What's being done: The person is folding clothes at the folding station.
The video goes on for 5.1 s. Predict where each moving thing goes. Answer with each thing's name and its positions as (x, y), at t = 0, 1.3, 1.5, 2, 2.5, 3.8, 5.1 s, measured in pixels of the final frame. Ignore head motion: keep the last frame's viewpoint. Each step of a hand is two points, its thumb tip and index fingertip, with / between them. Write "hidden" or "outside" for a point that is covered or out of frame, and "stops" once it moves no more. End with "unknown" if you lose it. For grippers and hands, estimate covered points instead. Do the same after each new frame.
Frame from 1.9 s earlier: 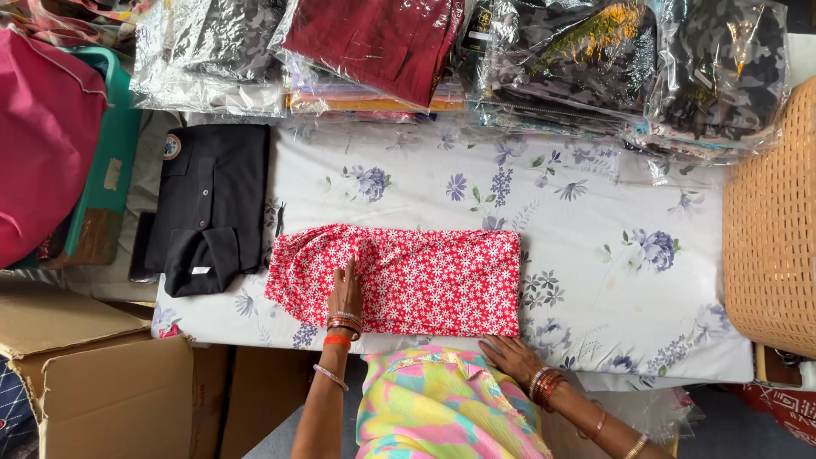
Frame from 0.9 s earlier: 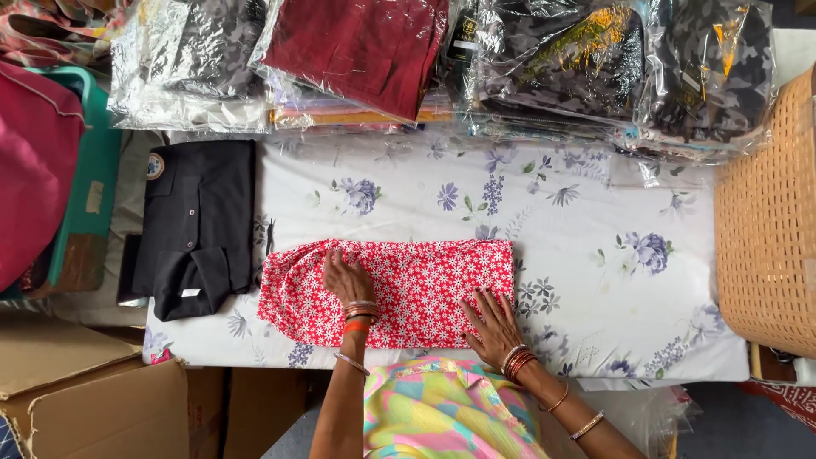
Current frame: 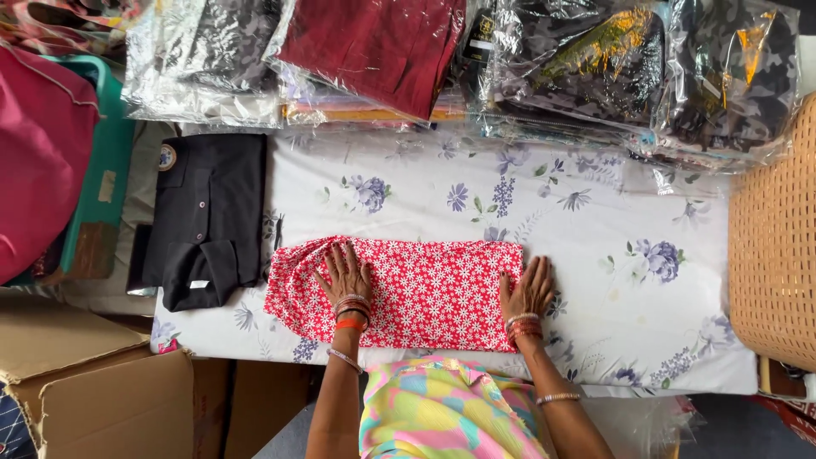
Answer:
red floral shorts: (398, 293) (486, 281) (479, 278) (423, 277) (414, 272) (421, 277) (423, 283)
left hand: (365, 263)/(346, 242) (482, 273)/(485, 257) (468, 273)/(481, 265) (438, 315)/(459, 314) (384, 327)/(389, 330) (382, 258)/(378, 234) (377, 268)/(347, 253)
right hand: (505, 273)/(539, 255) (605, 269)/(599, 259) (577, 260)/(575, 248) (399, 274)/(406, 245) (388, 281)/(376, 262) (454, 238)/(469, 207) (480, 306)/(494, 274)

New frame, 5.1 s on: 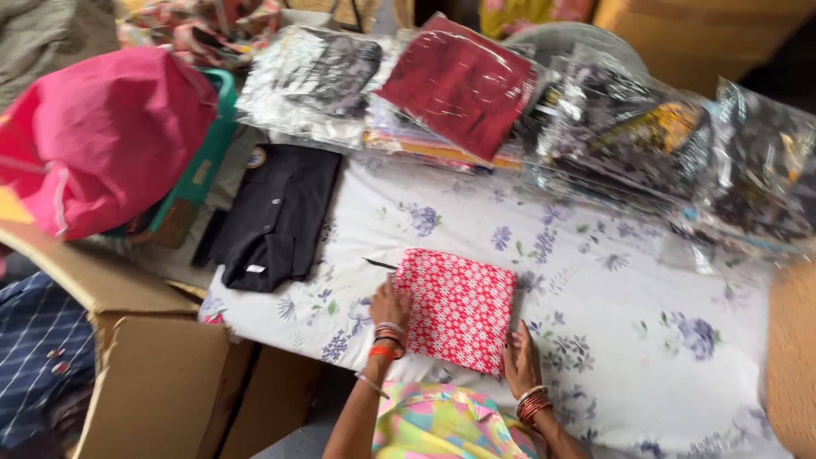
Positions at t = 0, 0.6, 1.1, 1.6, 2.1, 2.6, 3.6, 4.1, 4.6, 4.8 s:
red floral shorts: (454, 310) (447, 305) (285, 228) (253, 196) stops
navy checked dress: (38, 351) (38, 351) (38, 351) (38, 351) (38, 351) (73, 313) (26, 320) (168, 320) (440, 317) (542, 353)
left hand: (411, 292)/(387, 273) (405, 297)/(384, 267) (263, 259)/(251, 233) (265, 264)/(247, 239) (242, 247)/(237, 227) (42, 329)/(36, 328) outside (208, 265)/(219, 267) (541, 312)/(537, 298) (624, 405)/(632, 355)
right hand: (502, 346)/(520, 319) (490, 327)/(506, 304) (333, 223)/(334, 200) (286, 216)/(278, 195) (299, 303)/(287, 280) (297, 297)/(280, 280) (324, 301)/(315, 286) (294, 324)/(291, 302) unknown

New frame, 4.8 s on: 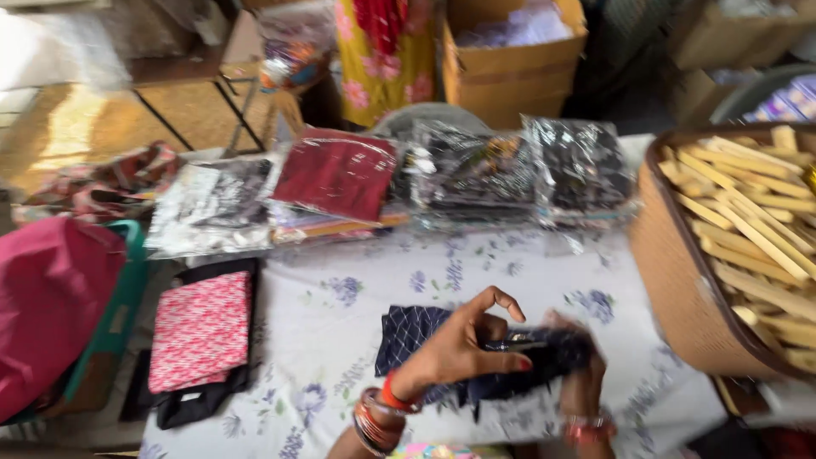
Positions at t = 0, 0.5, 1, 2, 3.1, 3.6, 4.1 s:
navy checked dress: (478, 354) (629, 350) (581, 319) (400, 310) (427, 345) (424, 342) (424, 323)
left hand: (520, 358)/(512, 318) (538, 338)/(553, 320) (459, 345)/(451, 318) (313, 356)/(316, 347) (309, 393)/(292, 377) (331, 307)/(328, 286) (332, 296)/(326, 293)
right hand: (567, 346)/(562, 332) (669, 355)/(698, 346) (484, 234)/(484, 218) (480, 349)/(485, 328) (522, 387)/(523, 387) (464, 257)/(458, 236) (486, 245)/(486, 232)

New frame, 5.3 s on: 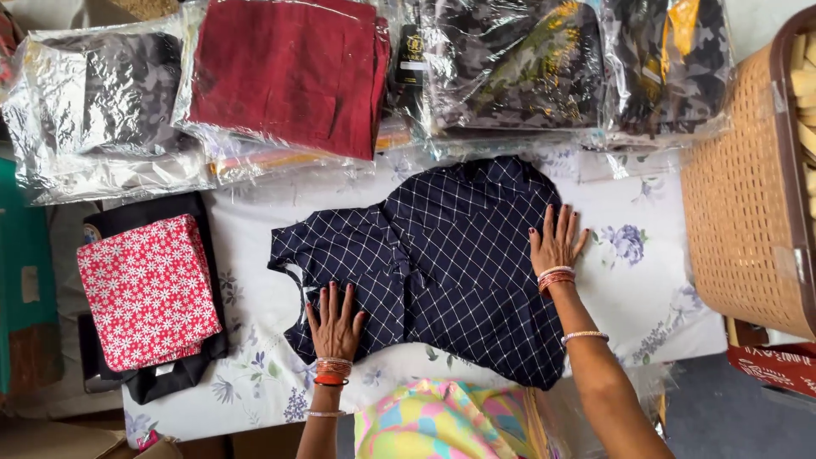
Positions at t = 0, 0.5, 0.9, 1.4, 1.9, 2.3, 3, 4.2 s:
left hand: (363, 312)/(348, 285) (326, 351)/(300, 337) (324, 351)/(300, 340) (312, 358)/(304, 347) (308, 365)/(290, 351) (385, 337)/(367, 308) (381, 276)/(358, 250) (302, 246)/(281, 223)
right hand: (529, 230)/(549, 205) (515, 344)/(526, 313) (496, 374)/(511, 340) (526, 363)/(517, 358) (493, 379)/(498, 352) (458, 339)/(468, 304) (445, 282)/(451, 245) (493, 185)/(515, 156)

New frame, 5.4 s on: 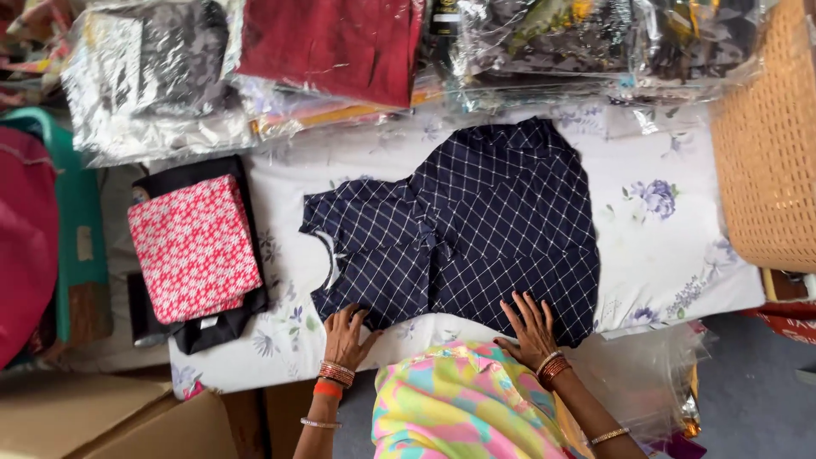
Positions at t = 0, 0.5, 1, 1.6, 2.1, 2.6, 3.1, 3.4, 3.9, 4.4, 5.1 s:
navy checked dress: (456, 238) (459, 241) (463, 231) (457, 221) (453, 207) (457, 214) (450, 214) (454, 214) (460, 253) stops
left hand: (380, 331)/(365, 309) (371, 319)/(369, 312) (365, 305)/(363, 300) (362, 286)/(359, 282) (337, 266)/(329, 259) (321, 298)/(308, 289) (315, 289)/(313, 283) (314, 297)/(308, 288) (322, 330)/(324, 325) (430, 312)/(421, 283) (439, 314)/(430, 284)
right hand: (494, 340)/(502, 301) (464, 321)/(456, 297) (589, 326)/(581, 300) (591, 256)/(584, 254) (580, 196)/(585, 198) (581, 240)/(596, 231) (581, 235)/(583, 235) (592, 244)/(596, 247) (593, 289)/(601, 283) (570, 244)/(583, 232) (492, 292)/(492, 262)

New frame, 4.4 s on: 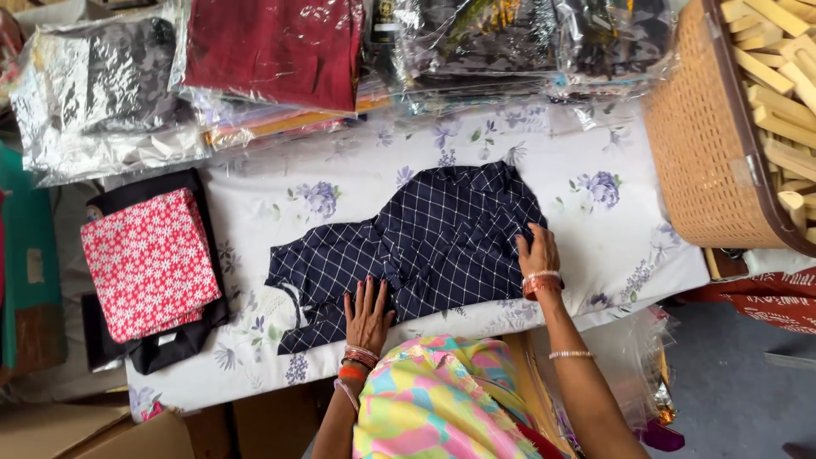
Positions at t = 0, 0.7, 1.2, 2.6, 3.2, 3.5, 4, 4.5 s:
left hand: (389, 311)/(379, 281) (397, 312)/(387, 282) (351, 317)/(334, 293) (366, 311)/(352, 286) (366, 312)/(352, 287) (365, 314)/(351, 289) (364, 313)/(349, 289) (304, 262)/(304, 236)
right hand: (518, 237)/(529, 225) (446, 285)/(445, 256) (502, 234)/(515, 205) (516, 228)/(517, 224) (496, 218)/(504, 201) (438, 301)/(433, 266) (491, 220)/(507, 193) (485, 189)/(482, 170)

